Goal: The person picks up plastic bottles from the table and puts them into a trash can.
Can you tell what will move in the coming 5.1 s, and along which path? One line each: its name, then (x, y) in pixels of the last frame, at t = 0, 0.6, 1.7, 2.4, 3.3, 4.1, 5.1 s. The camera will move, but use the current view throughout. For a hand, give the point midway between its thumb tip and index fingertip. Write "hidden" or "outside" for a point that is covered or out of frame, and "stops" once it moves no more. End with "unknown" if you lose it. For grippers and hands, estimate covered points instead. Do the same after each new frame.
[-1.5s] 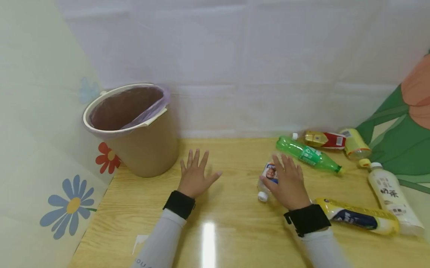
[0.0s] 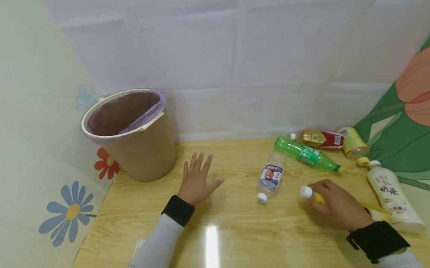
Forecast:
yellow bottle with black label: (343, 206) (269, 191) (222, 160) (130, 93) (121, 104) hidden hidden
clear water bottle: (271, 176) (271, 176) (271, 176) (270, 178) (267, 184) (256, 172) (237, 168)
left hand: (226, 167) (265, 187) (236, 165) (157, 102) (132, 103) (226, 156) (247, 171)
right hand: (315, 196) (268, 171) (259, 164) (277, 179) (269, 186) (266, 173) (267, 175)

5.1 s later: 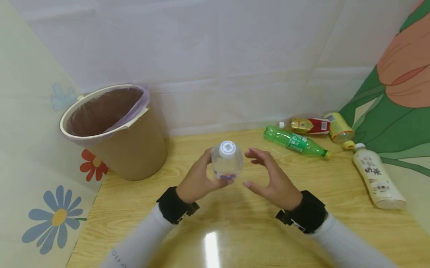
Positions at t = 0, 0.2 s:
clear water bottle: (227, 161) (200, 141)
left hand: (237, 164) (213, 144)
right hand: (257, 166) (275, 158)

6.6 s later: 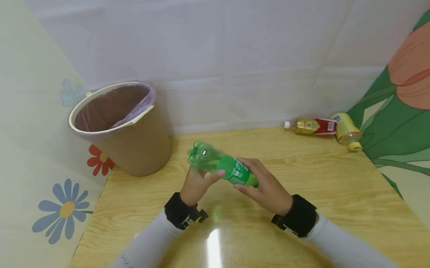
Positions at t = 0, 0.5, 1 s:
green soda bottle: (223, 165) (223, 164) (176, 132)
left hand: (231, 160) (231, 159) (183, 126)
right hand: (245, 173) (246, 173) (290, 145)

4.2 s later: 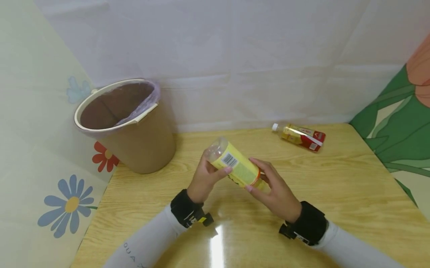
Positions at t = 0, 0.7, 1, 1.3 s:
yellow-label bottle with yellow cap: (236, 165) (194, 131) (148, 106) (89, 90)
left hand: (236, 156) (195, 127) (144, 103) (84, 90)
right hand: (257, 173) (281, 151) (306, 138) (317, 133)

